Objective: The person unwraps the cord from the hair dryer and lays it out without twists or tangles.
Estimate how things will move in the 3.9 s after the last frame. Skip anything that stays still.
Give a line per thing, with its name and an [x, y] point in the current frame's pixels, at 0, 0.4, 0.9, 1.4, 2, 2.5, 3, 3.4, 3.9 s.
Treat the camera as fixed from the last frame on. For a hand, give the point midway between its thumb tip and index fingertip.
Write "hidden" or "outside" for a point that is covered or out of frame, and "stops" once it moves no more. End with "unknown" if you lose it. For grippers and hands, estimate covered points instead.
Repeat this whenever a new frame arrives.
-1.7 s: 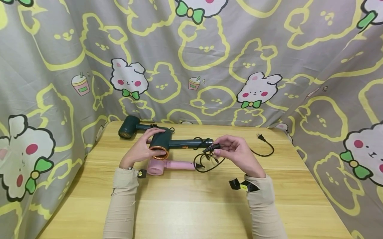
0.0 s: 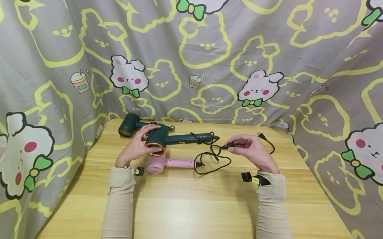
dark green hair dryer with copper ring: [163, 139] [163, 139] [163, 138] [165, 139] [169, 142] [171, 144] [172, 145] stops
left hand: [160, 139] [160, 138] [159, 138] [161, 139] [166, 141] [168, 143] [169, 144] [170, 145] [172, 145]
right hand: [228, 147] [229, 145] [230, 142] [233, 137] [236, 130] [236, 122] [233, 115] [230, 112] [224, 120]

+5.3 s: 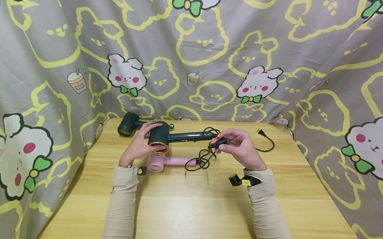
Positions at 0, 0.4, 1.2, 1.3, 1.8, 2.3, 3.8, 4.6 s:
dark green hair dryer with copper ring: [166, 137] [165, 137] [165, 138] [165, 138] [168, 141] [169, 144] [152, 134] [147, 138]
left hand: [163, 137] [161, 137] [161, 137] [161, 137] [165, 141] [166, 143] [147, 133] [142, 137]
right hand: [219, 143] [219, 148] [218, 145] [218, 145] [222, 134] [225, 130] [256, 125] [252, 132]

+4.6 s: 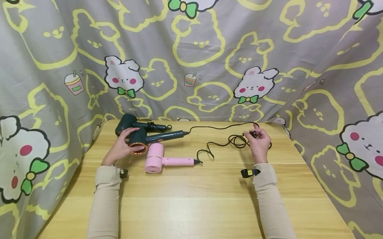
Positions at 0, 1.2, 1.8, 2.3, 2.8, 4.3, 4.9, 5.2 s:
dark green hair dryer with copper ring: [145, 139] [130, 146] [128, 149] stops
left hand: [140, 138] [124, 145] [123, 148] [125, 146] [199, 147] [229, 143] [236, 148] [241, 157]
right hand: [249, 132] [293, 118] [283, 124] [280, 125] [265, 132] [254, 155] [257, 190] [250, 191]

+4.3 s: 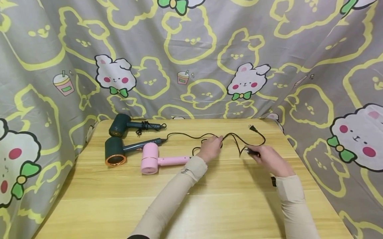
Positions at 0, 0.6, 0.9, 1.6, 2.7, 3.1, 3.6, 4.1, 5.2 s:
left hand: [223, 140] [230, 145] [235, 153] [233, 158] [217, 137] [169, 119] [115, 116] [109, 120] [114, 125]
right hand: [248, 151] [251, 186] [244, 187] [250, 190] [237, 142] [212, 121] [184, 122] [169, 123] [162, 123]

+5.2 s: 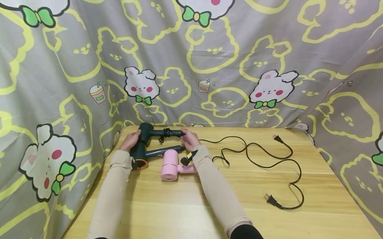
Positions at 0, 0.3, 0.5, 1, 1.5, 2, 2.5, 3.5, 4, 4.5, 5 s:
dark green hair dryer with rounded head: [150, 132] [151, 131] [154, 129] [163, 125] [179, 126] [190, 129] [194, 137] [191, 142] [190, 143] stops
left hand: [138, 131] [139, 129] [141, 128] [151, 123] [165, 125] [176, 128] [182, 135] [190, 144] [190, 147] [190, 147] [189, 149]
right hand: [182, 129] [182, 130] [186, 127] [198, 122] [212, 122] [226, 127] [234, 135] [234, 139] [232, 139] stops

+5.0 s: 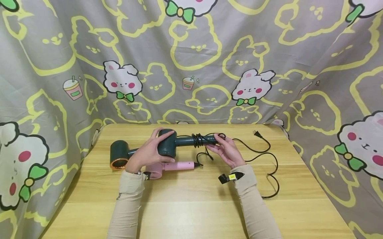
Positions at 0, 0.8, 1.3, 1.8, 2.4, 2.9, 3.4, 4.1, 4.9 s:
dark green hair dryer with rounded head: [174, 141] [175, 143] [179, 148] [179, 149] [180, 151] [177, 150] [172, 147] [167, 144] [166, 144]
left hand: [174, 147] [174, 148] [178, 152] [178, 153] [179, 156] [176, 154] [172, 151] [168, 148] [165, 148]
right hand: [214, 136] [209, 139] [205, 145] [209, 141] [219, 142] [217, 143] [213, 147] [208, 153] [206, 160]

